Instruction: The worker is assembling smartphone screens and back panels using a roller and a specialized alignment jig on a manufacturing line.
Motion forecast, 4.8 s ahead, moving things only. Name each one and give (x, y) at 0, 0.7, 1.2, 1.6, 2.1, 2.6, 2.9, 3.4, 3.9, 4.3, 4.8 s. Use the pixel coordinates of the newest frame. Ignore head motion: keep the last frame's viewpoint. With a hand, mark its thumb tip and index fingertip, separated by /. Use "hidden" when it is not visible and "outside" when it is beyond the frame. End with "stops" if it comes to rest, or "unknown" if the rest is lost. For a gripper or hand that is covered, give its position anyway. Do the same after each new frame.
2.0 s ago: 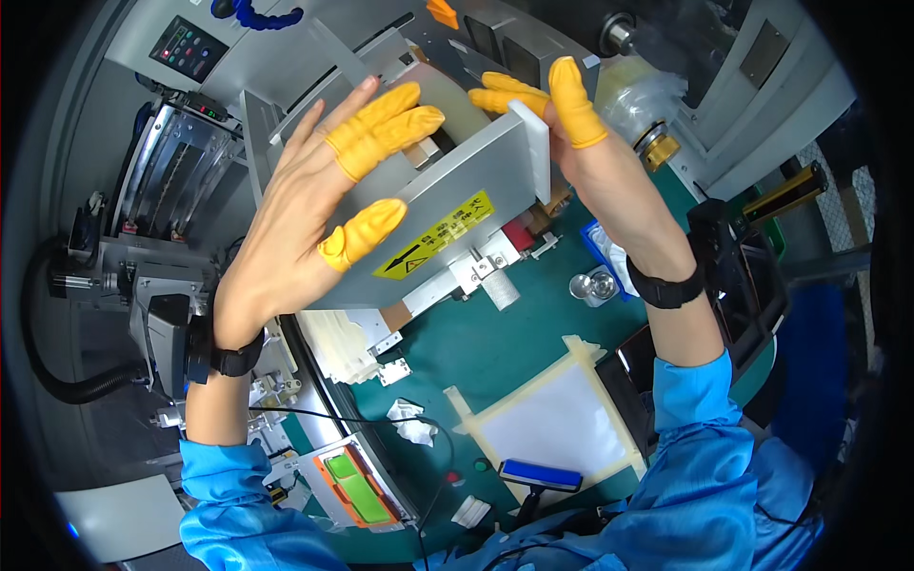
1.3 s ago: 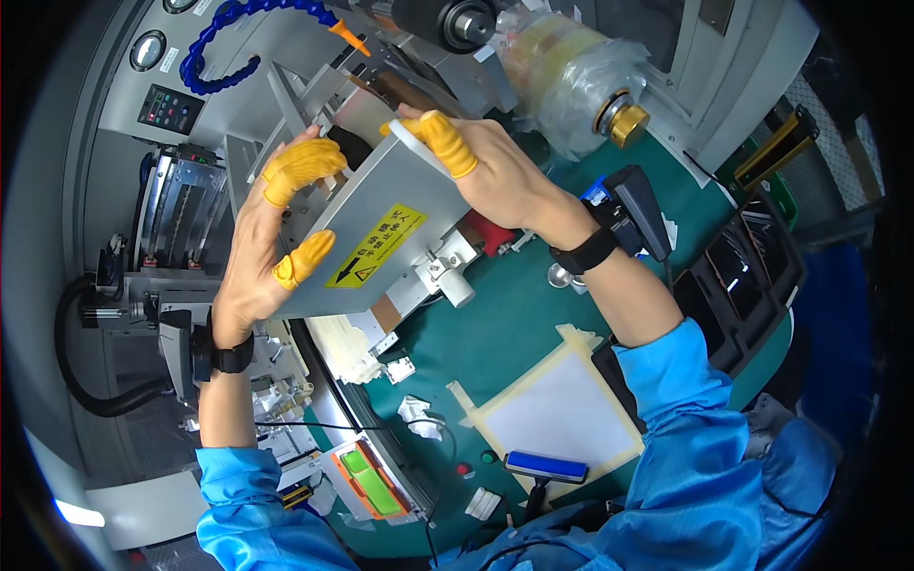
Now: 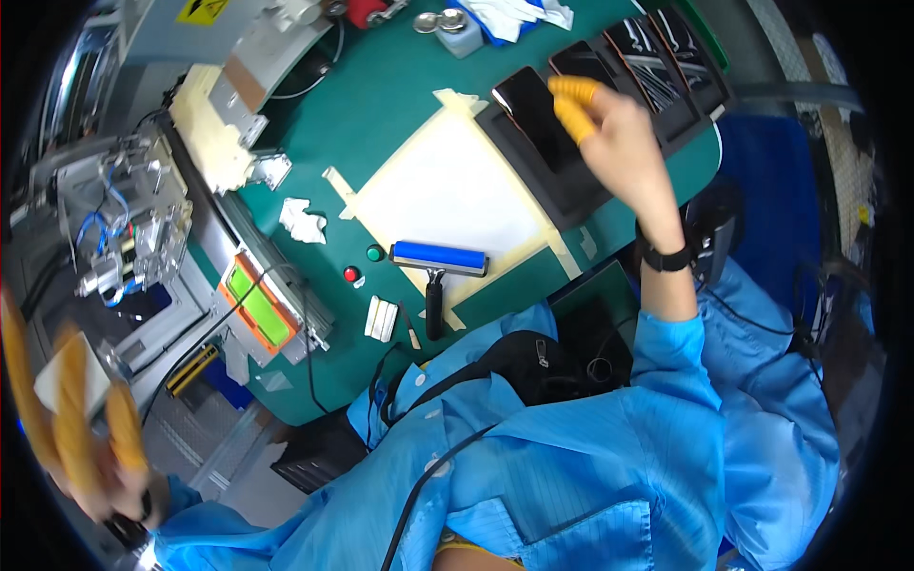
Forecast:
black foam tray: (607, 114) (607, 114) (601, 117) (479, 251) (507, 213) (371, 348) (343, 388) (345, 370) (339, 368) (335, 376) (334, 375)
black phone with orange edge: (683, 54) (683, 54) (679, 70) (569, 185) (595, 139) (439, 313) (363, 373) (364, 353) (359, 347) (355, 365) (343, 381)
black phone with orange edge: (643, 64) (643, 64) (638, 87) (505, 220) (542, 169) (381, 336) (328, 388) (332, 368) (330, 366) (321, 379) (321, 380)
black phone with orange edge: (583, 71) (583, 71) (588, 108) (443, 247) (487, 205) (335, 360) (305, 401) (308, 379) (304, 377) (300, 388) (301, 387)
black phone with orange edge: (533, 114) (533, 114) (531, 135) (387, 278) (428, 239) (296, 386) (281, 415) (283, 393) (280, 388) (276, 394) (281, 398)
left hand: (88, 393)/(68, 351) (320, 496)/(300, 474) (381, 404)/(386, 379) (420, 333)/(414, 303) (419, 347)/(392, 302) (316, 427)/(295, 397) (309, 430)/(293, 411) (294, 406)/(286, 391) (291, 401)/(287, 390) (309, 402)/(292, 393) (387, 405)/(377, 393)
right hand: (570, 109)/(565, 88) (539, 190)/(548, 178) (539, 190)/(549, 179) (448, 313)/(448, 298) (638, 108)/(641, 117) (512, 270)/(515, 245) (402, 351)/(422, 339) (391, 352)/(406, 346) (382, 346)/(391, 340) (395, 353)/(395, 345) (364, 368)/(360, 359)

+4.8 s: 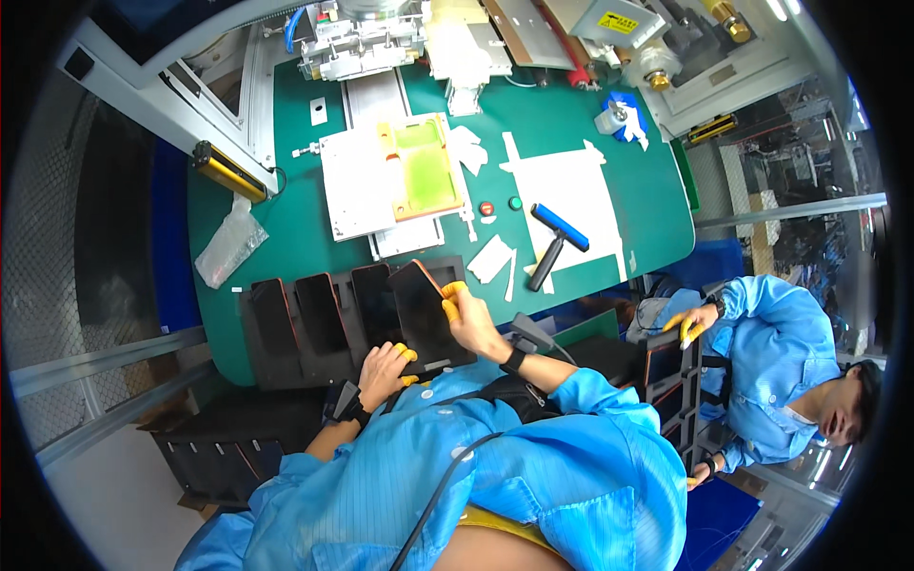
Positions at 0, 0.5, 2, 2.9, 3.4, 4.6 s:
blue roller with black handle: (556, 238) (556, 238) (564, 256) (455, 170) (467, 207) (344, 293)
black phone with orange edge: (423, 308) (436, 170) (428, 171) stops
left hand: (413, 380)/(414, 358) (410, 372)/(410, 352) (450, 325)/(447, 311) (412, 332)/(406, 317) (432, 324)/(432, 311) (426, 334)/(418, 323)
right hand: (448, 305)/(449, 294) (457, 159)/(463, 150) (562, 248)/(560, 253) (454, 167)/(462, 175) (468, 211)/(479, 220) (439, 139)/(438, 132)

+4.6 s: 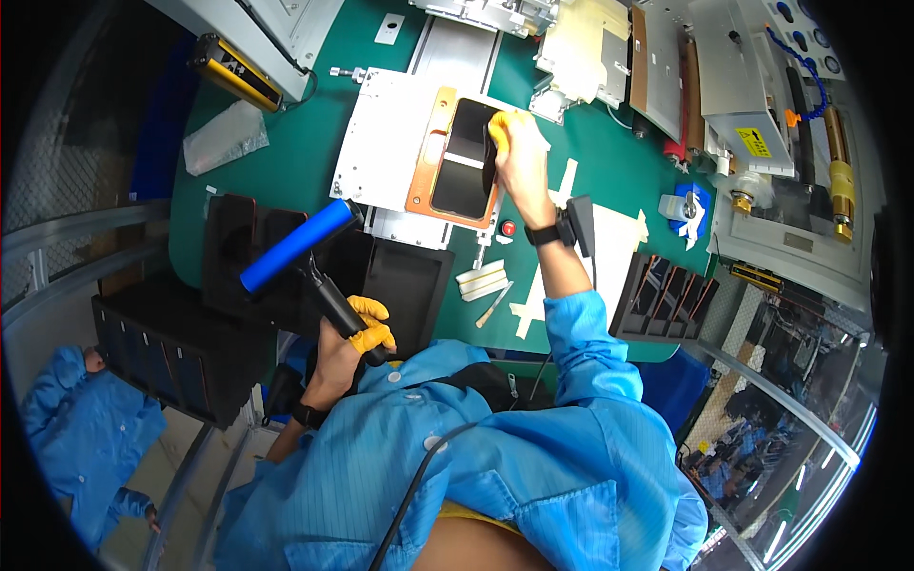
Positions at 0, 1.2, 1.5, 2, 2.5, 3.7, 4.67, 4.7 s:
blue roller with black handle: (308, 264) (499, 165) (517, 125) (557, 264) (543, 297) (553, 289) stops
black phone with orange edge: (467, 158) (470, 158) (470, 158) (470, 158) (470, 158) (470, 158) (375, 184) (370, 189)
black phone with orange edge: (347, 266) (347, 266) (347, 266) (347, 266) (347, 266) (349, 273) (477, 158) (475, 158)
left hand: (383, 331)/(380, 315) (408, 338)/(411, 321) (399, 328)/(399, 311) (388, 329)/(390, 314) (385, 330)/(388, 315) (342, 235)/(347, 223) (376, 180)/(367, 155) (367, 187)/(358, 163)
right hand: (497, 128)/(500, 120) (494, 150)/(490, 173) (516, 95)/(509, 122) (562, 249)/(547, 267) (549, 282)/(530, 294) (370, 289)/(378, 280) (504, 171)/(515, 159) (502, 170)/(513, 157)

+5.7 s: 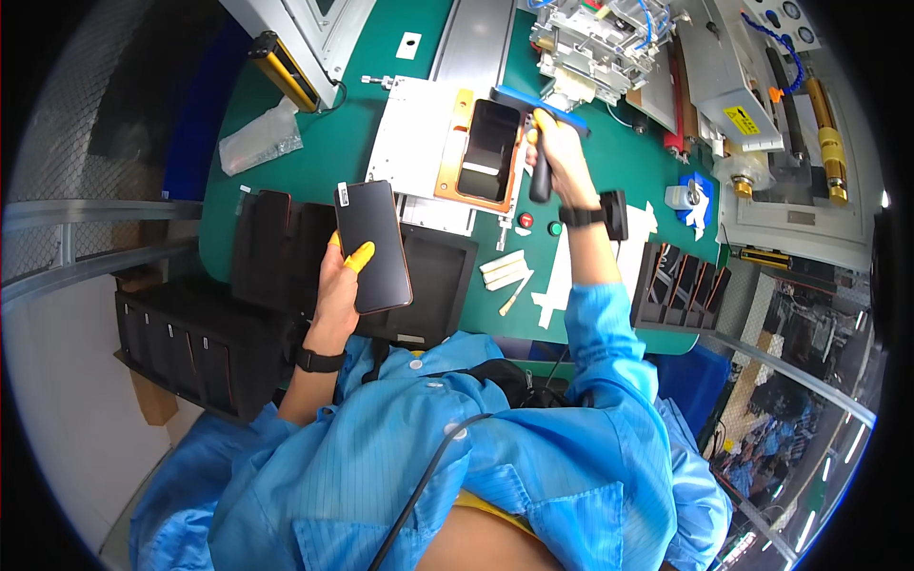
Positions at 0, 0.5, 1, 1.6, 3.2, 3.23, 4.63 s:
blue roller with black handle: (543, 126) (530, 118) (525, 116) (411, 212) (421, 201) (431, 191) (575, 262)
black phone with orange edge: (373, 246) (365, 249) (374, 257) (470, 336) (486, 324) (483, 316) (432, 254)
left hand: (369, 246)/(365, 222) (363, 251)/(357, 224) (367, 254)/(364, 229) (463, 348)/(473, 325) (479, 339)/(474, 319) (478, 332)/(475, 313) (382, 221)/(421, 213)
right hand: (537, 113)/(533, 125) (526, 103)/(522, 127) (518, 100)/(517, 118) (420, 252)/(416, 231) (431, 218)/(416, 226) (440, 201)/(427, 214) (575, 257)/(571, 262)

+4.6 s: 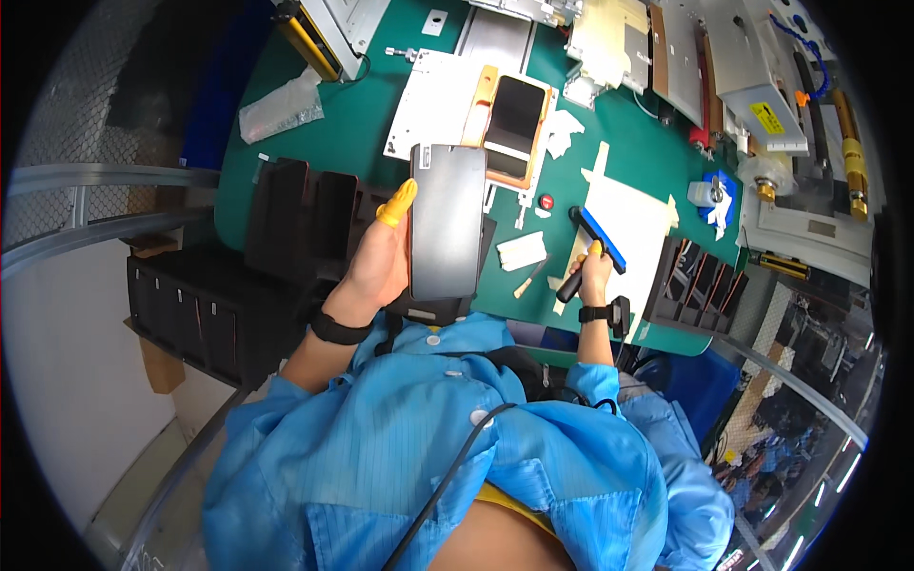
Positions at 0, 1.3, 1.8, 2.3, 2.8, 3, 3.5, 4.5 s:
blue roller with black handle: (594, 248) (592, 268) stops
black phone with orange edge: (447, 221) (466, 250) (438, 291) (445, 261) stops
black phone with orange edge: (513, 127) (513, 127) (513, 127) (513, 127) (513, 127) (513, 127) (493, 114) (413, 176)
black phone with orange edge: (333, 216) (333, 216) (333, 216) (333, 216) (403, 199) (439, 192) (540, 178) (509, 124)
left hand: (398, 186)/(439, 182) (480, 254)/(479, 222) (426, 245)/(449, 255) (405, 276)/(403, 260) (387, 181)/(392, 168) (445, 148)/(446, 139) (491, 119)/(487, 118) (395, 170)/(425, 171)
right hand: (594, 243)/(591, 248) (545, 242)/(557, 233) (524, 249)/(530, 238) (405, 249)/(405, 240) (359, 217)/(352, 217) (385, 234)/(385, 230) (561, 190)/(567, 177) (594, 260)/(588, 268)

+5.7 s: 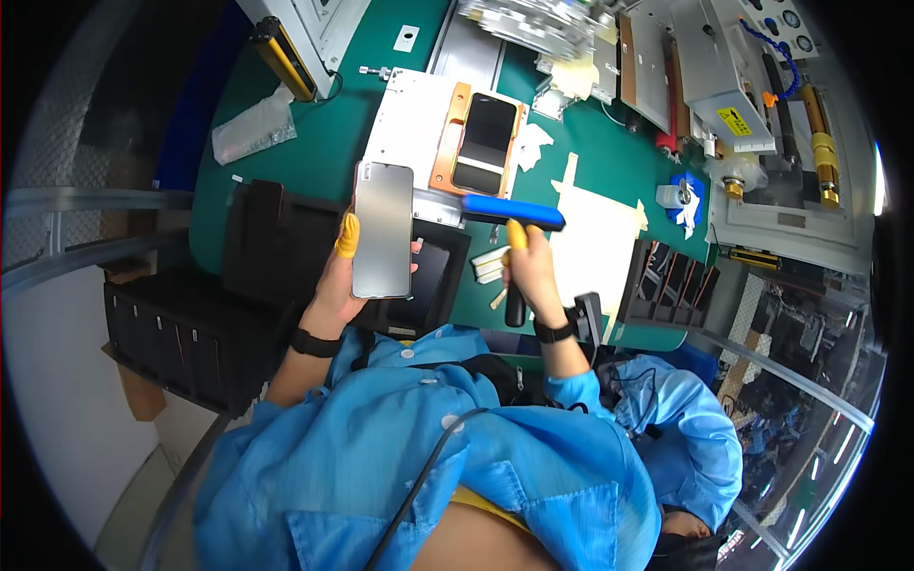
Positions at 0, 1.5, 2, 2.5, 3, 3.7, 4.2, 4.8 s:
blue roller with black handle: (514, 228) (557, 268) (562, 279) (562, 279) (562, 279) (562, 279) (564, 275) (503, 210)
black phone with orange edge: (381, 230) (372, 265) stops
black phone with orange edge: (484, 144) (484, 144) (484, 144) (484, 144) (486, 140) (395, 186) (394, 205) (362, 224)
black phone with orange edge: (261, 221) (261, 221) (267, 218) (266, 201) (477, 233) (485, 145) stops
left hand: (348, 217)/(383, 203) (363, 267)/(351, 242) (264, 264)/(246, 242) (300, 220)/(297, 198) (463, 152)/(446, 146) (392, 192)/(397, 172) (393, 211)/(400, 190) (365, 229)/(370, 210)
right hand: (522, 222)/(522, 233) (551, 262)/(560, 268) (296, 230)/(301, 228) (267, 234)/(272, 237) (496, 255)/(509, 238) (523, 181)/(529, 168) (566, 268)/(558, 272) (500, 197)/(504, 205)

